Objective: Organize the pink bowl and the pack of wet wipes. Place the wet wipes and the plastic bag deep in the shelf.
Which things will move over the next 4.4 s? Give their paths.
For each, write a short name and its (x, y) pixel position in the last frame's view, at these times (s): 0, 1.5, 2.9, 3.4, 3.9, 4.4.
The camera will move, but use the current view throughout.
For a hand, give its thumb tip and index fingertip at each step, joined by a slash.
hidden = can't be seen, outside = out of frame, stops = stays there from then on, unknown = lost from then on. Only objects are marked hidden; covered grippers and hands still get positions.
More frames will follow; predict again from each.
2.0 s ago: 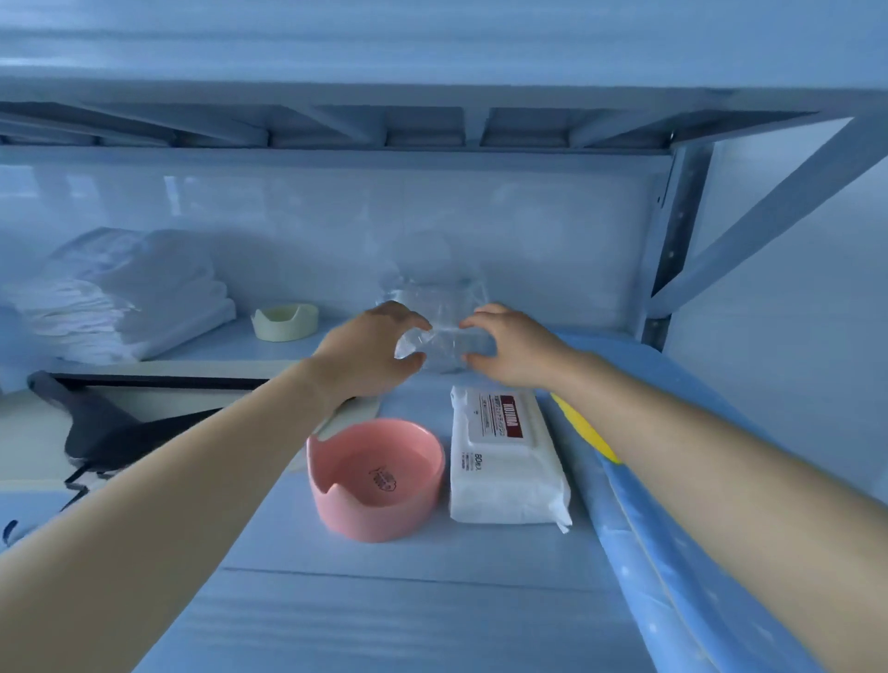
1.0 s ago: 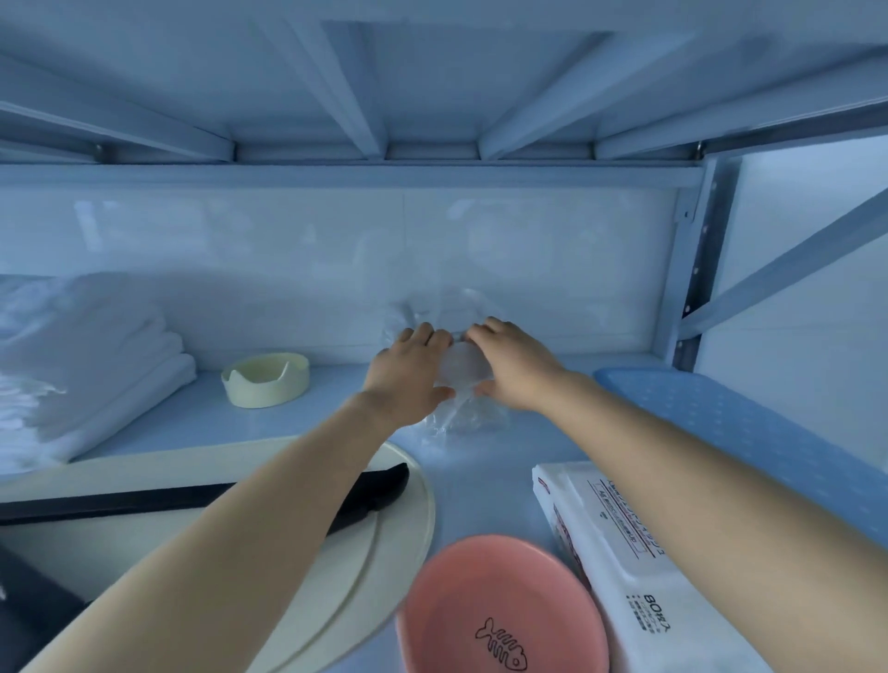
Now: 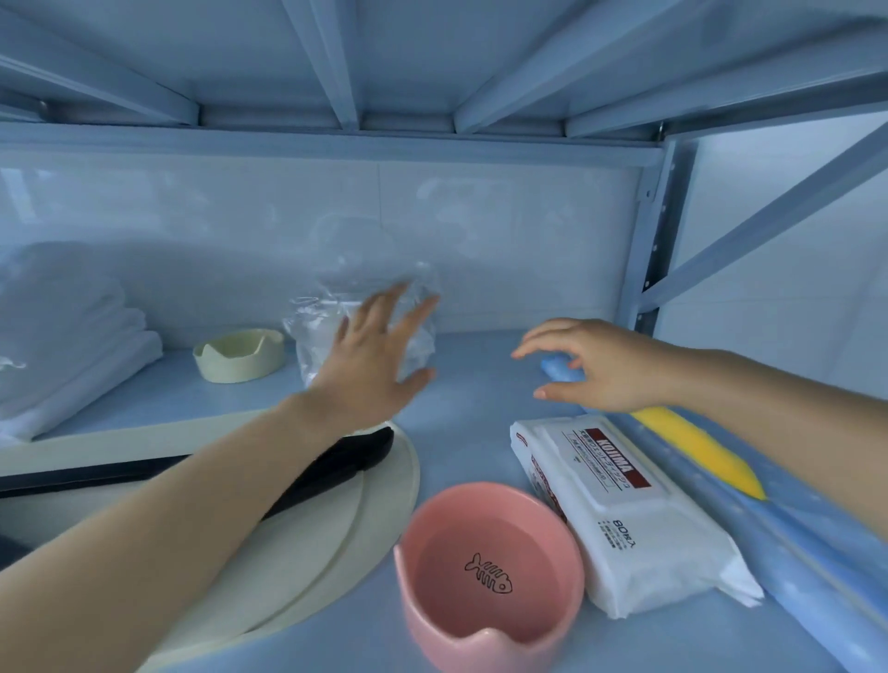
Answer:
white wet wipes pack: (627, 511) (512, 423) (464, 423) hidden hidden hidden
left hand: (432, 366)/(434, 289) (434, 395)/(449, 361) outside unknown
right hand: (531, 390)/(508, 353) (484, 404)/(486, 387) outside unknown

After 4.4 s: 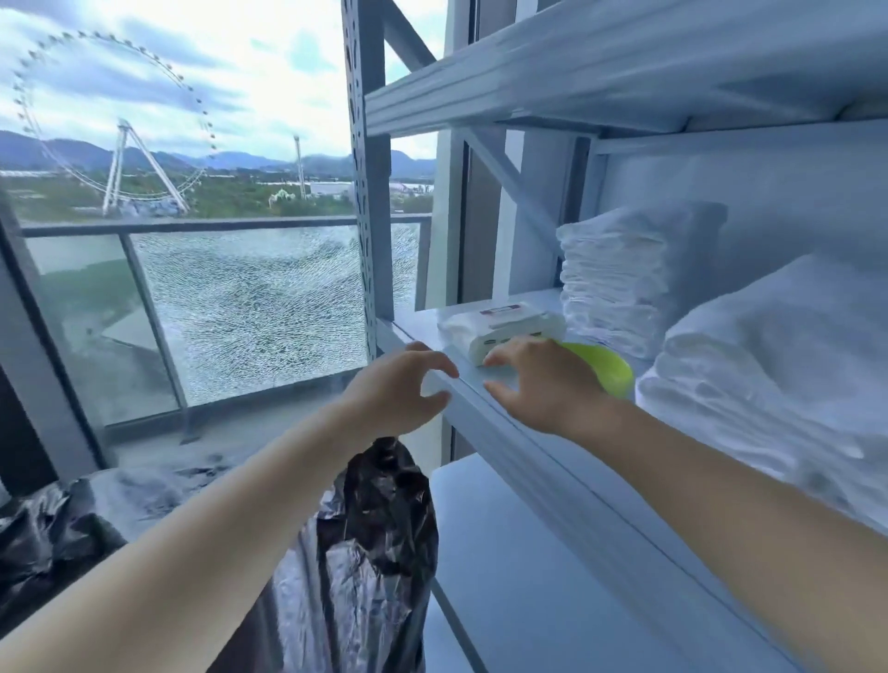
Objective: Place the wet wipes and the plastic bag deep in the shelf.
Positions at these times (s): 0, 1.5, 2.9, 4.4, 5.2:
white wet wipes pack: (499, 327) (476, 338) (518, 482) hidden hidden
left hand: (451, 389)/(459, 371) (466, 383)/(472, 323) (461, 510)/(516, 439) unknown
right hand: (485, 379)/(482, 360) (480, 372)/(478, 333) (523, 554)/(521, 458) unknown

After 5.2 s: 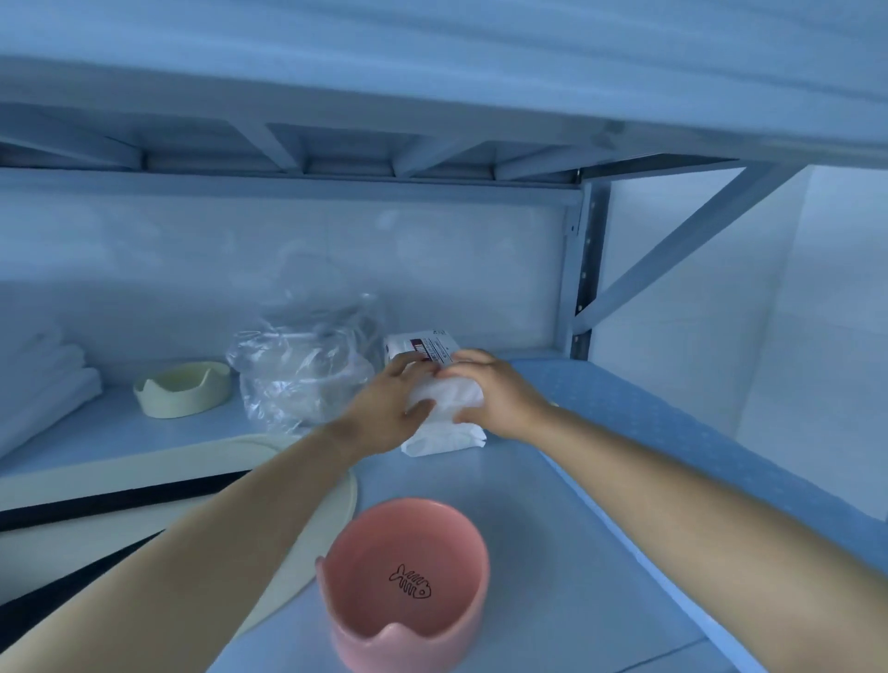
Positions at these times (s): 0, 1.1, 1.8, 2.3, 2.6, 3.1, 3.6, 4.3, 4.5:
clear plastic bag with contents: (305, 366) (305, 366) (305, 366) (305, 366) (305, 366) (305, 366) (305, 366) (311, 369) (327, 369)
white wet wipes pack: (447, 437) (447, 437) (447, 437) (443, 376) (438, 375) (436, 371) (438, 373) stops
white wet wipes pack: (434, 376) (428, 352) (432, 337) stops
left hand: (429, 401)/(436, 367) (408, 412)/(432, 363) (419, 398)/(430, 340) (412, 401)/(424, 347) (400, 392)/(424, 343) (399, 394)/(422, 352) (359, 350)/(405, 320) (302, 363)/(312, 334) (330, 360)/(336, 330)
right hand: (456, 420)/(438, 377) (463, 397)/(444, 361) (464, 388)/(444, 332) (458, 409)/(445, 364) (458, 408)/(441, 362) (461, 402)/(441, 359) (416, 362)/(407, 338) (317, 367)/(316, 338) (337, 377)/(347, 339)

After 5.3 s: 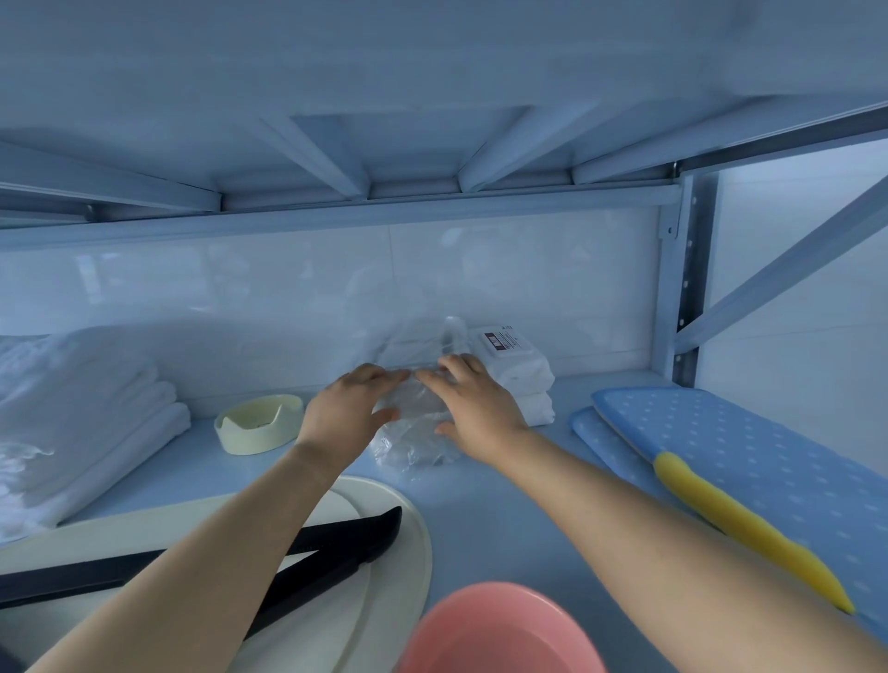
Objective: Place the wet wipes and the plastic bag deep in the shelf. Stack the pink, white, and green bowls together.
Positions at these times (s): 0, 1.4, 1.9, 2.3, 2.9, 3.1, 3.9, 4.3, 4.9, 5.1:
clear plastic bag with contents: (412, 400) (424, 385) stops
pink pet bowl: (499, 636) (499, 636) (499, 636) outside (512, 514) (521, 476) (530, 461) (526, 455) (543, 452) (543, 452)
left hand: (397, 407)/(406, 368) (417, 528)/(440, 495) (427, 670)/outside outside (482, 563)/(479, 485) (500, 526)/(495, 457) (496, 522)/(509, 455) (493, 527)/(513, 456) (307, 471)/(327, 445) (184, 482)/(208, 461)
right hand: (440, 423)/(419, 368) (446, 499)/(428, 475) outside outside (556, 544)/(547, 538) (561, 500)/(561, 491) (552, 495)/(552, 483) (540, 481)/(547, 463) (339, 493)/(340, 480) (256, 488)/(258, 470)

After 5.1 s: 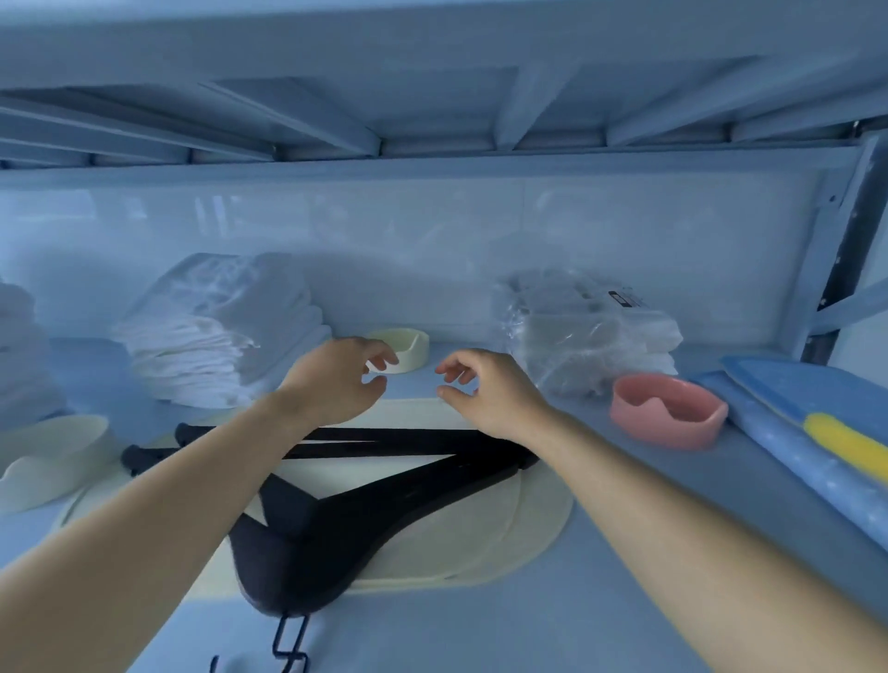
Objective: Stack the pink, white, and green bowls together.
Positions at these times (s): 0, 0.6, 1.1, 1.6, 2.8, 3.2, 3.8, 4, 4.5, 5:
pink pet bowl: (667, 409) (667, 409) (667, 409) (667, 409) (667, 409) (667, 409) (667, 409) (667, 409) (667, 409) (647, 402)
pale green pet bowl: (398, 348) (398, 348) (393, 352) (337, 372) (348, 344) (477, 363) (734, 438) (761, 467) (765, 495) (791, 512)
white pet bowl: (50, 461) (50, 461) (50, 461) (50, 461) (175, 364) (388, 357) (585, 400) (587, 397) (579, 406) (597, 427)
left hand: (380, 376)/(395, 363) (268, 378)/(286, 367) (197, 404)/(219, 389) (191, 410)/(212, 395) (151, 366)/(157, 366) (400, 361)/(395, 352) (626, 415)/(607, 406) (642, 421)/(622, 409) (621, 427)/(619, 423) (627, 444)/(620, 404)
right hand: (437, 389)/(436, 375) (369, 379)/(382, 346) (378, 374)/(379, 347) (335, 394)/(330, 372) (351, 355)/(349, 349) (488, 382)/(474, 364) (744, 461)/(723, 443) (770, 491)/(754, 480) (748, 511)/(750, 498) (694, 414)/(690, 401)

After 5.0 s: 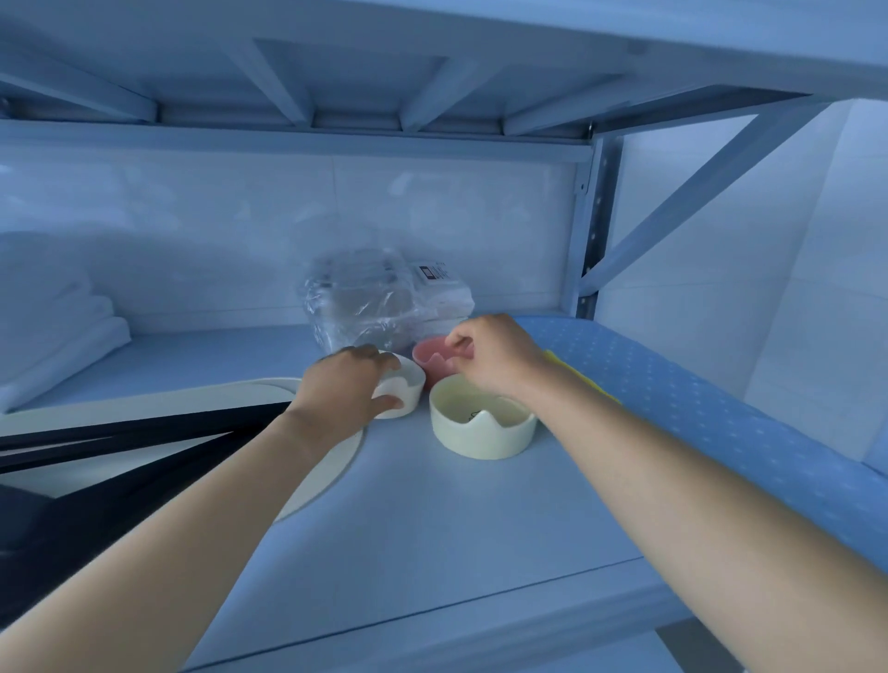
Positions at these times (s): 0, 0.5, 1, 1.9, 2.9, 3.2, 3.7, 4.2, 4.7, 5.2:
pink pet bowl: (438, 359) (432, 363) (448, 358) (458, 366) (470, 376) stops
pale green pet bowl: (483, 416) (483, 416) (483, 416) (483, 416) (483, 416) (487, 430) (480, 350) (467, 324) (464, 342) (472, 344)
white pet bowl: (384, 384) (379, 380) (389, 375) (388, 379) (385, 376) (385, 376) (402, 381) (389, 375) stops
left hand: (402, 394)/(399, 361) (377, 395)/(381, 376) (402, 386)/(402, 371) (405, 396)/(404, 379) (443, 419)/(462, 404) (419, 407)/(435, 382) (404, 383)/(405, 356) (410, 381)/(411, 368) stops
right hand: (446, 360)/(447, 351) (439, 364)/(430, 365) (467, 361)/(455, 362) (472, 369)/(461, 369) (516, 446)/(482, 433) (491, 462)/(527, 448) (491, 371)/(527, 365) (472, 341)/(492, 334) (476, 357)/(495, 350) (464, 363)/(479, 345)

